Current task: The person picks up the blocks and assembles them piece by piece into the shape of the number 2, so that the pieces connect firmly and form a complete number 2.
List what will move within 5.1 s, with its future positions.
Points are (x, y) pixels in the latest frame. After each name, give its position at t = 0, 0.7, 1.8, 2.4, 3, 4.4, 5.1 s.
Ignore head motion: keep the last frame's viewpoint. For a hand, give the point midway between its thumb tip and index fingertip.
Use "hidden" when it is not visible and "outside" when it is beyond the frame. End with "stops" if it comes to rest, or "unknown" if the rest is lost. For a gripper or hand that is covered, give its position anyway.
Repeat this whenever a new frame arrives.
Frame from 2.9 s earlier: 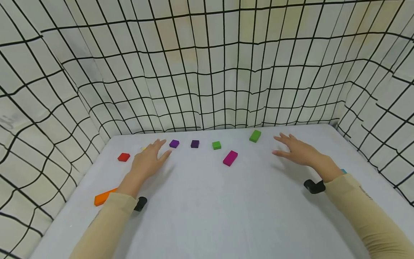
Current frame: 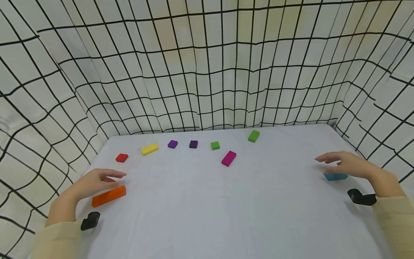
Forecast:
long orange block: (109, 196) (109, 196) (108, 198) (111, 195) (117, 191) (138, 185) (146, 181)
blue block: (336, 175) (336, 175) (335, 175) (334, 174) (329, 171) (311, 170) (305, 170)
left hand: (116, 179) (114, 189) (112, 193) (115, 191) (120, 187) (141, 181) (148, 177)
right hand: (309, 166) (316, 173) (320, 176) (319, 175) (312, 170) (293, 169) (287, 169)

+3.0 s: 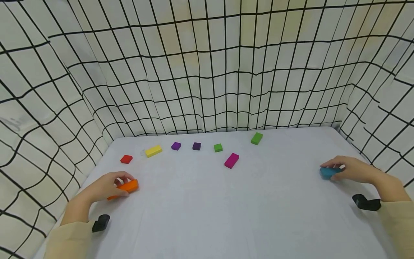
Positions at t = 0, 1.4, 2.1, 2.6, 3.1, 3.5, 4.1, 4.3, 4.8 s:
long orange block: (124, 189) (144, 183) (151, 179) (156, 180) (160, 179) (163, 178) (171, 180) (174, 180) (182, 183)
blue block: (332, 173) (312, 171) (306, 171) (301, 173) (293, 173) (287, 173) (279, 175) (276, 175) (269, 179)
left hand: (125, 188) (145, 182) (151, 178) (155, 179) (160, 178) (163, 177) (170, 179) (173, 179) (181, 184)
right hand: (316, 173) (296, 172) (290, 172) (286, 174) (278, 174) (272, 174) (265, 177) (263, 177) (255, 181)

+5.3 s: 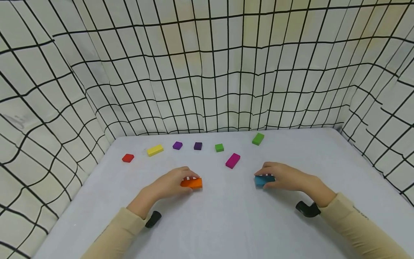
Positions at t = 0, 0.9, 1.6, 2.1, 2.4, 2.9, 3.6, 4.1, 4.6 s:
long orange block: (188, 184) (202, 185) (208, 186) (211, 190) (214, 192) (215, 195) (217, 199) stops
blue block: (265, 181) (255, 183) (248, 184) (247, 186) (246, 189) (245, 193) (244, 197) stops
left hand: (189, 185) (201, 186) (208, 187) (211, 190) (213, 192) (215, 196) (216, 199) (216, 200) (208, 199)
right hand: (251, 182) (242, 183) (234, 185) (233, 187) (232, 190) (231, 195) (230, 199) (231, 200) (235, 199)

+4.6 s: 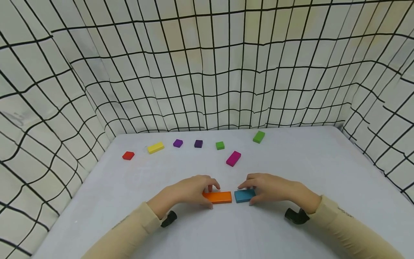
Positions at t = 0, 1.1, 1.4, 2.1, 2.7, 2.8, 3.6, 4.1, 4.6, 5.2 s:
left hand: (208, 198) (199, 199) (199, 199) (200, 197) (201, 197) (202, 193) (213, 161) (218, 157) (224, 156) (225, 157)

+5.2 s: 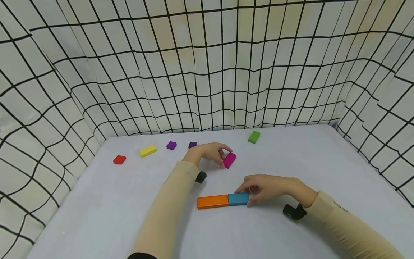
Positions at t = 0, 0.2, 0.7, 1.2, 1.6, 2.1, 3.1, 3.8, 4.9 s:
magenta block: (229, 160) (229, 160) (229, 161) (225, 160) (222, 161) (220, 163) (208, 170) (206, 175) (206, 184)
left hand: (220, 159) (220, 159) (220, 160) (216, 159) (214, 161) (211, 163) (199, 169) (197, 174) (197, 184)

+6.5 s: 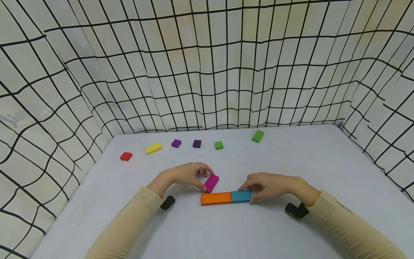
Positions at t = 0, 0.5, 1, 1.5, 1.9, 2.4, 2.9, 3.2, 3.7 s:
left hand: (202, 182) (202, 183) (203, 181) (202, 180) (199, 180) (195, 184) (195, 189) stops
right hand: (236, 197) (236, 196) (236, 196) (236, 196) (236, 197) (236, 194) (242, 167) (248, 148) (251, 137)

